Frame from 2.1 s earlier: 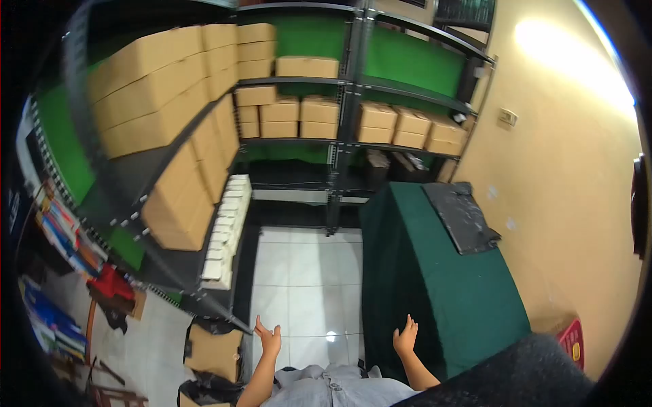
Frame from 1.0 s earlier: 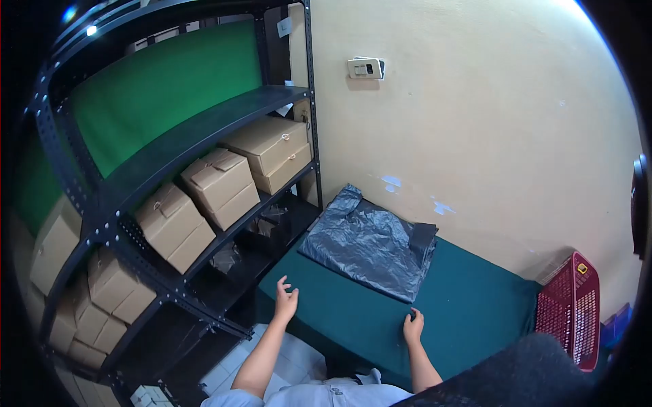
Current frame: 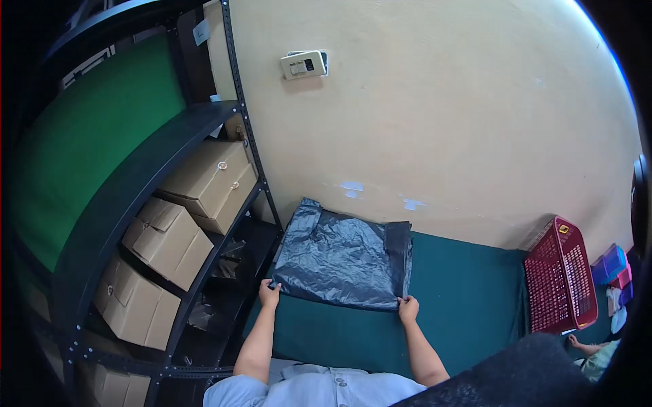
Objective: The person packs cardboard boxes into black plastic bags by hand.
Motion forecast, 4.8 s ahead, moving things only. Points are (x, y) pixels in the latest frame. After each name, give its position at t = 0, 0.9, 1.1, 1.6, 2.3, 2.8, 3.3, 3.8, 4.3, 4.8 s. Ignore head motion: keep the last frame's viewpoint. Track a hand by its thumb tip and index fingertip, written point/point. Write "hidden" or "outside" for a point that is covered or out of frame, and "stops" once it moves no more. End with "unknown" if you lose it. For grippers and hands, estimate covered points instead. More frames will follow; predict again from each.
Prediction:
black plastic bag: (344, 258) (349, 244) (347, 245) (345, 244) (351, 258) (378, 187) (339, 294) (335, 306) (337, 317) (409, 333)
left hand: (280, 285)/(271, 281) (264, 247)/(262, 251) (262, 247)/(260, 250) (254, 233)/(252, 237) (239, 189)/(229, 180) (210, 197)/(182, 167) (268, 327)/(262, 306) (289, 308)/(271, 295) (285, 293)/(285, 289) (340, 316)/(343, 313)
right hand: (398, 299)/(404, 301) (424, 262)/(424, 262) (425, 259)/(425, 259) (433, 244)/(434, 244) (470, 204)/(467, 205) (536, 223)/(529, 214) (410, 321)/(411, 319) (360, 313)/(368, 293) (387, 321)/(388, 319) (465, 343)/(471, 335)

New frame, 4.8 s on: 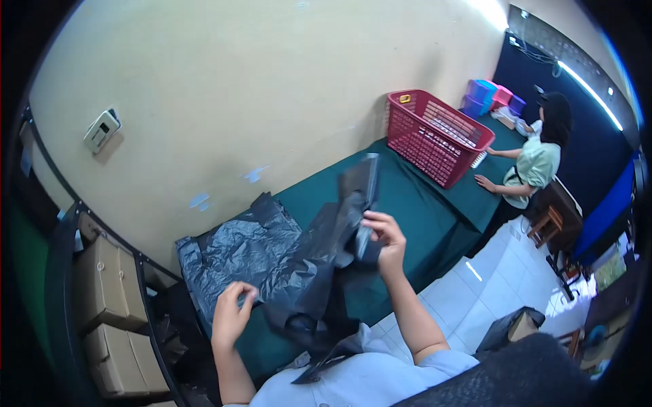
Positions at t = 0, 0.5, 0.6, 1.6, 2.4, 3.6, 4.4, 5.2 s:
black plastic bag: (321, 267) (336, 315) (341, 312) (419, 264) (393, 248) (418, 248) (411, 230) (410, 211)
left hand: (254, 299)/(255, 296) (304, 309)/(316, 297) (289, 296)/(297, 286) (330, 286)/(320, 275) (371, 289)/(354, 286) (373, 328)/(384, 338) (340, 314)/(340, 304) (357, 259)/(334, 235)
right hand: (369, 234)/(365, 225) (381, 314)/(382, 307) (406, 311)/(408, 307) (419, 283)/(417, 272) (438, 188)/(431, 179) (429, 186)/(426, 190) (419, 173)/(408, 178) (422, 181)/(411, 186)

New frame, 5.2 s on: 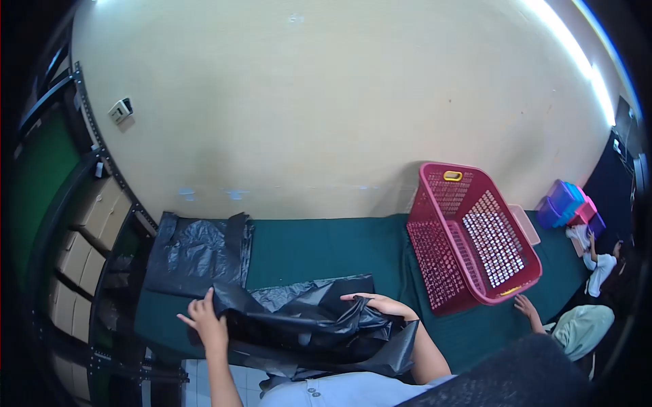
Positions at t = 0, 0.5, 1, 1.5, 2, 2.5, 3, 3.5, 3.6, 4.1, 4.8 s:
black plastic bag: (314, 326) (331, 329) (334, 337) (320, 328) (339, 315) (334, 313) (294, 306) (289, 315) (293, 317) (297, 312) (306, 307)
left hand: (226, 324)/(211, 292) (238, 323)/(240, 314) (237, 359)/(241, 360) (315, 342)/(314, 339) (316, 347)/(315, 322) (312, 325)/(304, 296) (275, 343)/(255, 324) (280, 319)/(272, 302) (275, 323)/(263, 304) (289, 324)/(290, 300) (303, 302)/(301, 292)
right hand: (359, 302)/(344, 299) (382, 322)/(365, 305) (384, 319)/(378, 324) (387, 331)/(377, 323) (393, 288)/(395, 283) (356, 309)/(346, 300) (340, 334)/(324, 295) (343, 337)/(305, 325) (350, 348)/(315, 338) (322, 308)/(310, 296) (315, 311)/(306, 300)

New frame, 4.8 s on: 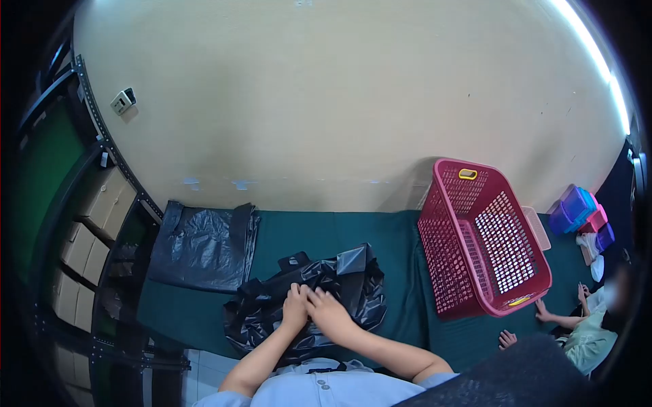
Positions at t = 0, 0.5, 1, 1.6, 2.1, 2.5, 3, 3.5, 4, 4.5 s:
black plastic bag: (308, 305) (310, 306) (319, 301) (317, 305) (315, 316) (319, 312) (321, 308) (320, 307) (322, 295) (315, 291)
left hand: (306, 299)/(304, 289) (274, 275)/(275, 270) (289, 325)/(296, 298) (296, 318)/(293, 295) (292, 335)/(287, 314) (298, 327)/(291, 307) (305, 310)/(295, 299) (310, 322)/(307, 297) (307, 296)/(297, 279) (298, 331)/(315, 305)
right hand: (317, 311)/(308, 299) (364, 338)/(348, 325) (349, 302)/(356, 286) (331, 339)/(324, 316) (321, 359)/(316, 322) (323, 354)/(319, 316) (325, 350)/(318, 315) (322, 328)/(325, 307) (339, 305)/(346, 279) (343, 301)/(350, 276)

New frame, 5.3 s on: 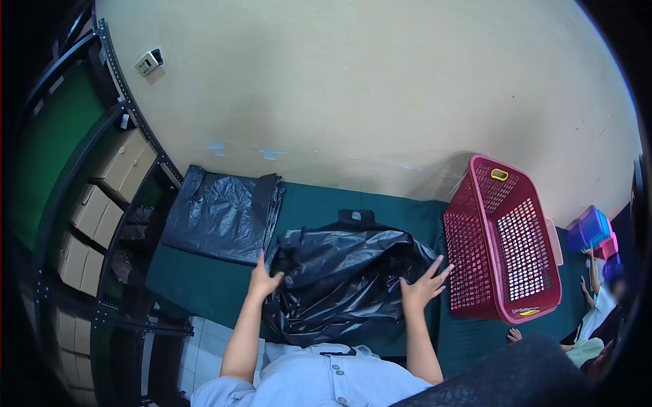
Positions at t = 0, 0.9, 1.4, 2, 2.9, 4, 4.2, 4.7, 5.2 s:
black plastic bag: (346, 281) (340, 254) (342, 259) (315, 267) (306, 294) (322, 280) (327, 281) (330, 291) (319, 283)
left hand: (283, 273)/(265, 251) (237, 298)/(212, 265) (323, 282)/(322, 243) (261, 177)/(261, 187) (247, 212)/(243, 209) (317, 241)/(340, 229) (292, 224)/(314, 213) (285, 242)/(307, 231) (319, 234)/(319, 232)
right hand: (411, 278)/(442, 257) (428, 295)/(443, 277) (373, 297)/(379, 271) (332, 347)/(332, 334) (371, 327)/(357, 325) (368, 317)/(420, 311) (397, 319)/(420, 305) (410, 324)/(425, 303) (356, 332)/(376, 326)

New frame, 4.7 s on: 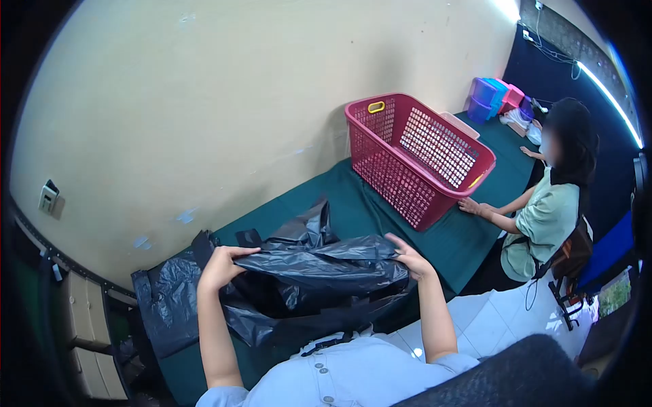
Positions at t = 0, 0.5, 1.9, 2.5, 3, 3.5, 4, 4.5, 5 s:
black plastic bag: (311, 280) (298, 278) (286, 304) (275, 317) (263, 323) (262, 336) (257, 335) (259, 344) (252, 315)
left hand: (248, 268)/(257, 248) (267, 241)/(266, 241) (247, 355)/(223, 366) (225, 365)/(207, 360) (233, 392)/(236, 377) (244, 393)/(241, 381) (228, 381)/(205, 381) (197, 379)/(192, 373) (260, 348)/(254, 352)
right hand: (391, 257)/(389, 236) (354, 286)/(362, 266) (264, 297)/(226, 287) (222, 279)/(221, 278) (214, 281)/(211, 280) (227, 287)/(200, 285) (229, 261)/(221, 262) (314, 306)/(296, 305) (280, 298)/(273, 291)

